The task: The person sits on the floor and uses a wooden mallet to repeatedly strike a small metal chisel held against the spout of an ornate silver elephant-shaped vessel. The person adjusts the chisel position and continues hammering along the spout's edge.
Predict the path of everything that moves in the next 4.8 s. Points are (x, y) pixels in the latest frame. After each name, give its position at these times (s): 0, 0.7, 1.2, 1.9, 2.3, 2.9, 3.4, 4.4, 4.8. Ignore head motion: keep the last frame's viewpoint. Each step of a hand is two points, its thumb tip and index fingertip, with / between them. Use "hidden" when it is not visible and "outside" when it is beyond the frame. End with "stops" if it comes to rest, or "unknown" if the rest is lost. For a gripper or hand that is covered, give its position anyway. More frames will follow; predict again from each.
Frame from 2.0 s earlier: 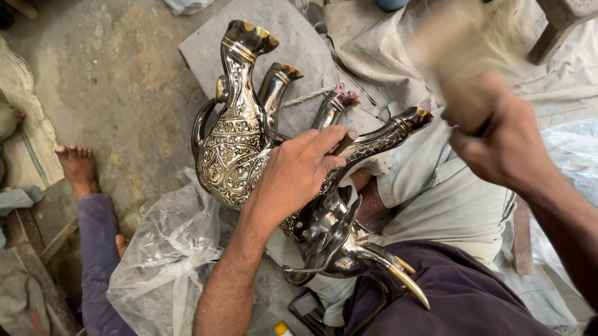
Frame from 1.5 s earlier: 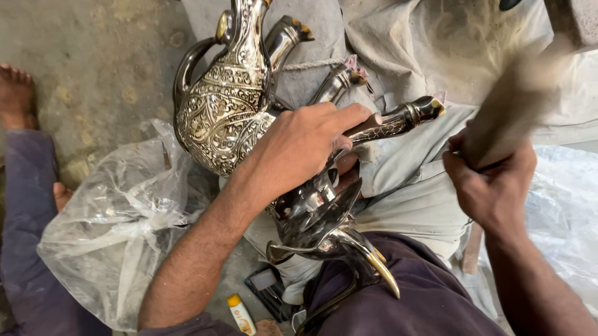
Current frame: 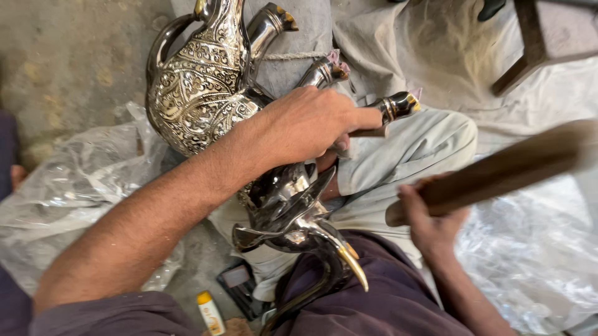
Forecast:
wooden mallet stick: (495, 175) (403, 160) (470, 171) (453, 155) (451, 143) (408, 133) (468, 148) (477, 134) (421, 151)
small metal chisel: (364, 133) (362, 149) (361, 147) (355, 141) (353, 141) (349, 132) (268, 86) (352, 122) (352, 123)
left hand: (345, 145)/(373, 120) (332, 149)/(352, 140) (344, 136)/(356, 138) (333, 135)/(348, 131) (331, 130)/(357, 129) (327, 130)/(346, 124) (286, 100)/(272, 79) (338, 135)/(351, 109) (338, 140)/(352, 112)
right hand: (403, 187)/(428, 178) (368, 175)/(377, 177) (375, 173)/(395, 163) (369, 173)/(381, 181) (372, 175)/(397, 163) (376, 182)/(397, 165) (428, 180)/(452, 162) (430, 167)/(462, 129) (425, 165)/(439, 140)

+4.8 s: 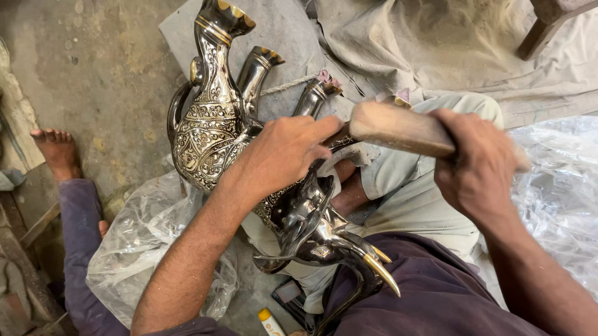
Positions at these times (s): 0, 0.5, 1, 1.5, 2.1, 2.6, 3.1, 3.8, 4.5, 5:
wooden mallet stick: (430, 136) (435, 130) (480, 102) (426, 141) (471, 134) (439, 136) (495, 128) (490, 125) (344, 79) (387, 72)
small metal chisel: (338, 135) (341, 134) (343, 137) (339, 145) (342, 149) (337, 148) (276, 139) (269, 127) (277, 136) (285, 141)
left hand: (330, 155)/(334, 125) (330, 153)/(335, 127) (327, 153)/(338, 129) (333, 158)/(340, 133) (322, 152)/(344, 135) (319, 156)/(336, 142) (272, 159)/(270, 120) (287, 135)/(269, 116) (295, 143)/(278, 135) (299, 143)/(285, 145)
right hand: (437, 149)/(446, 119) (439, 147)/(439, 115) (438, 148)/(453, 113) (434, 156)/(438, 123) (432, 158)/(452, 122) (422, 160)/(439, 129) (466, 165)/(490, 137) (462, 164)/(483, 134) (362, 86)/(329, 41) (364, 71)/(341, 46)

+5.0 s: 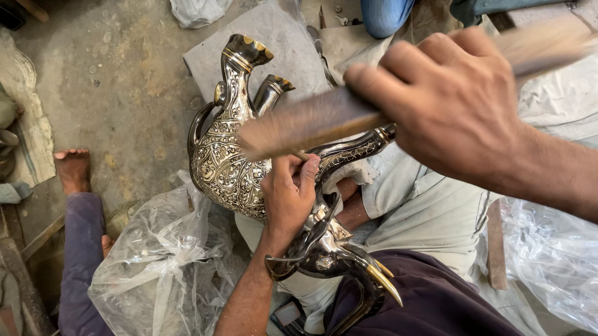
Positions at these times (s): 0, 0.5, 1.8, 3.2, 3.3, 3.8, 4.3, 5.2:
wooden mallet stick: (402, 95) (425, 98) (392, 99) (458, 80) (442, 75) (422, 97) (448, 118) (449, 143)
small metal chisel: (303, 157) (301, 162) (305, 148) (336, 132) (337, 131) (336, 131) (340, 133) (340, 137)
left hand: (316, 159)/(303, 161) (318, 161)/(304, 153) (318, 159)/(304, 149) (341, 151)/(334, 126) (342, 151)/(334, 124) (342, 150)/(334, 128) (346, 150)/(338, 126) (348, 155)/(334, 134)
right hand: (382, 94)/(362, 73) (386, 90)/(374, 82) (400, 99)/(389, 74) (448, 141)/(464, 95) (444, 134)/(452, 94) (444, 124)/(446, 79) (457, 125)/(442, 96) (460, 152)/(448, 120)

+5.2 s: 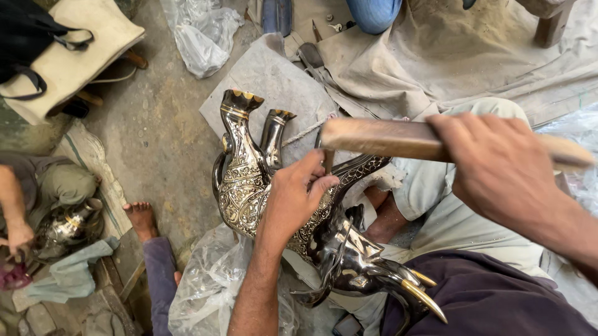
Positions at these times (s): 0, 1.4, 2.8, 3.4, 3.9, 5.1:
wooden mallet stick: (448, 142) (431, 184) (432, 186) (480, 153) (468, 144) (474, 115)
small metal chisel: (328, 162) (367, 177) (362, 177) (368, 171) (367, 167) (358, 161)
left hand: (338, 179)/(322, 160) (360, 190)/(370, 169) (360, 189)/(362, 172) (358, 189)/(367, 164) (359, 186)/(363, 160) (350, 174)/(353, 155)
right hand: (463, 150)/(441, 117) (437, 208)/(443, 183) (445, 199)/(451, 170) (449, 193)/(461, 167) (448, 189)/(458, 159) (450, 174)/(460, 136)

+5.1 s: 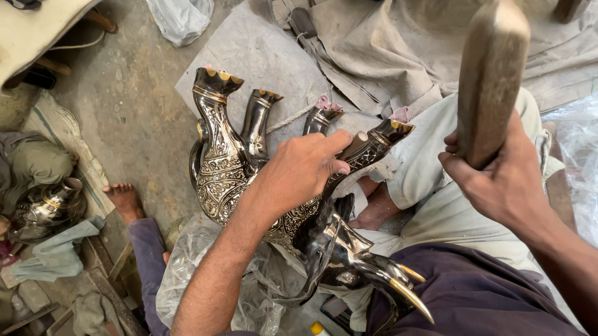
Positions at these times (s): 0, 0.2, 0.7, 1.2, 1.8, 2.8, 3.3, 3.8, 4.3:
wooden mallet stick: (488, 93) (457, 106) (478, 88) (470, 90) (422, 123) (493, 140) (448, 76) (400, 90) (407, 93)
small metal chisel: (350, 148) (350, 144) (346, 143) (344, 145) (341, 148) (312, 135) (344, 145) stops
left hand: (341, 163)/(344, 142) (347, 163)/(342, 141) (348, 161)/(341, 136) (348, 164)/(338, 140) (345, 165)/(336, 140) (331, 154)/(319, 129) (349, 166)/(345, 133) (350, 163)/(344, 133) (346, 168)/(344, 135)
right hand: (454, 161)/(468, 118) (450, 160)/(453, 121) (444, 159)/(447, 114) (438, 155)/(444, 120) (448, 149)/(449, 118) (463, 189)/(490, 161) (438, 153)/(448, 116) (429, 144)/(442, 104) (420, 151)/(442, 128)

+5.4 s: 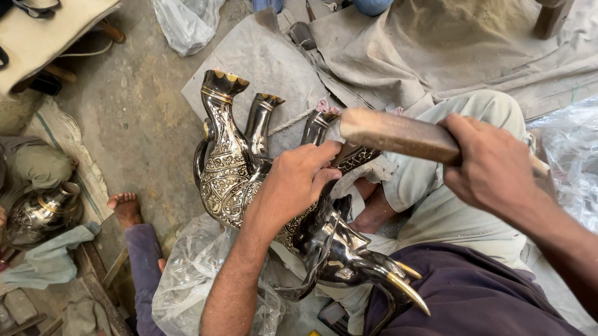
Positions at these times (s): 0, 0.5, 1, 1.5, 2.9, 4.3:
wooden mallet stick: (435, 143) (416, 128) (423, 124) (456, 86) (517, 103) (449, 113)
small metal chisel: (340, 154) (332, 164) (333, 161) (337, 160) (333, 163) (339, 144)
left hand: (340, 173)/(336, 147) (338, 174)/(330, 155) (335, 174)/(331, 148) (336, 177)/(334, 154) (322, 176)/(336, 151) (341, 163)/(333, 141)
right hand: (452, 160)/(447, 132) (437, 139)/(438, 103) (435, 135)/(431, 112) (438, 139)/(436, 112) (459, 176)/(489, 133) (463, 136)/(456, 98)

